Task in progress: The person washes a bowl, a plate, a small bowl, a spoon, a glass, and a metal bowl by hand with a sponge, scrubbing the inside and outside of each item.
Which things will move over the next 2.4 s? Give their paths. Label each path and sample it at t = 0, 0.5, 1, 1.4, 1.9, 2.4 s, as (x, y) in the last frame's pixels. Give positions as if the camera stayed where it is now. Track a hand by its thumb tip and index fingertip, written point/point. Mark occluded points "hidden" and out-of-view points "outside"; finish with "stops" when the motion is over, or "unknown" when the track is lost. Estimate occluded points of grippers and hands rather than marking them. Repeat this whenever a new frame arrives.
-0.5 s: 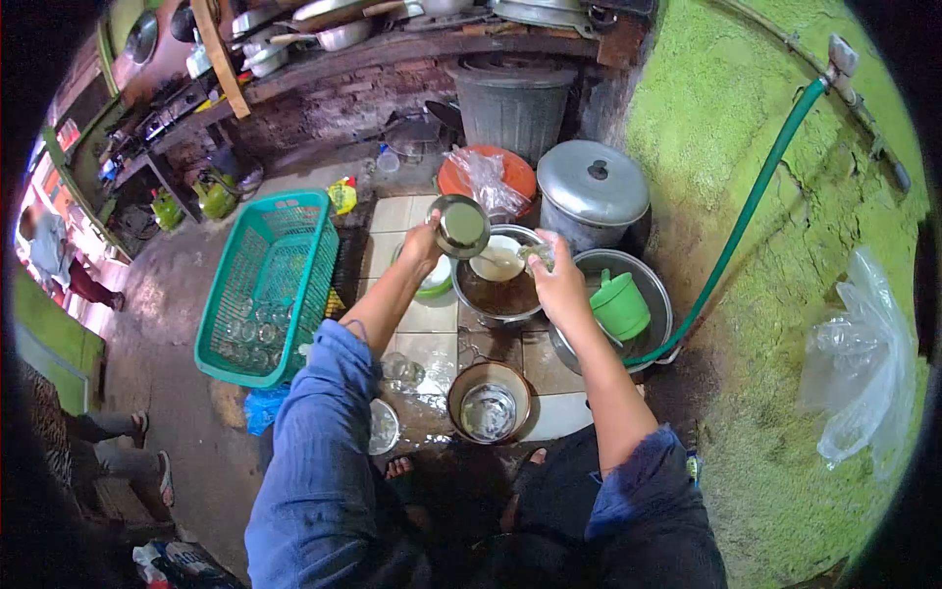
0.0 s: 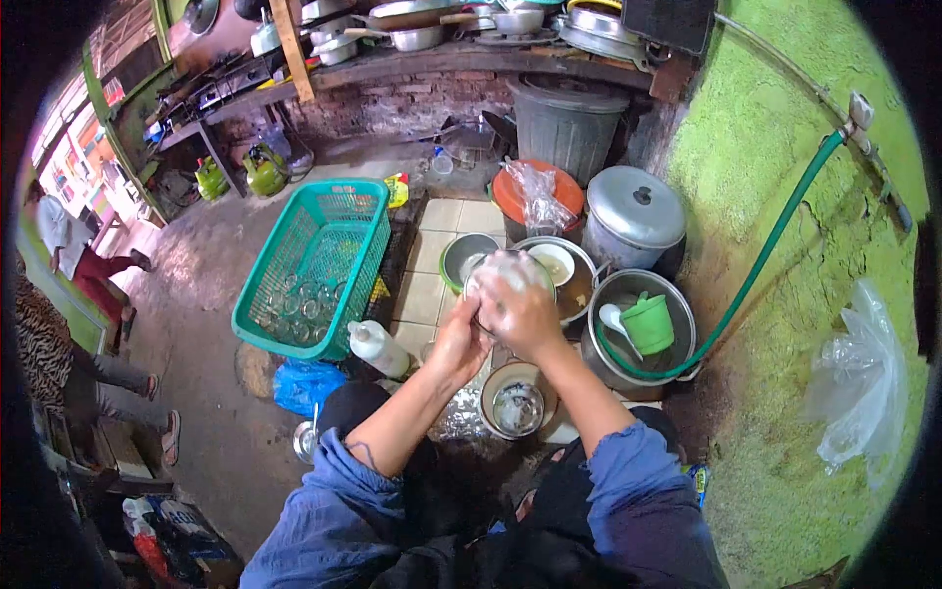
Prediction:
shallow metal bowl: (509, 287) (501, 319) (507, 310) (495, 307) (486, 305) (514, 322)
soapy green sponge: (508, 271) (539, 266) (495, 301) (490, 303) (523, 271) (549, 277)
left hand: (470, 291)/(489, 287) (488, 330)/(499, 312) (482, 321)/(494, 307) (453, 308)/(482, 302) (447, 300)/(464, 290) (477, 311)/(492, 303)
right hand: (490, 287)/(486, 268) (509, 286)/(516, 268) (477, 318)/(478, 297) (474, 328)/(475, 304) (508, 299)/(513, 271) (548, 272)/(544, 261)

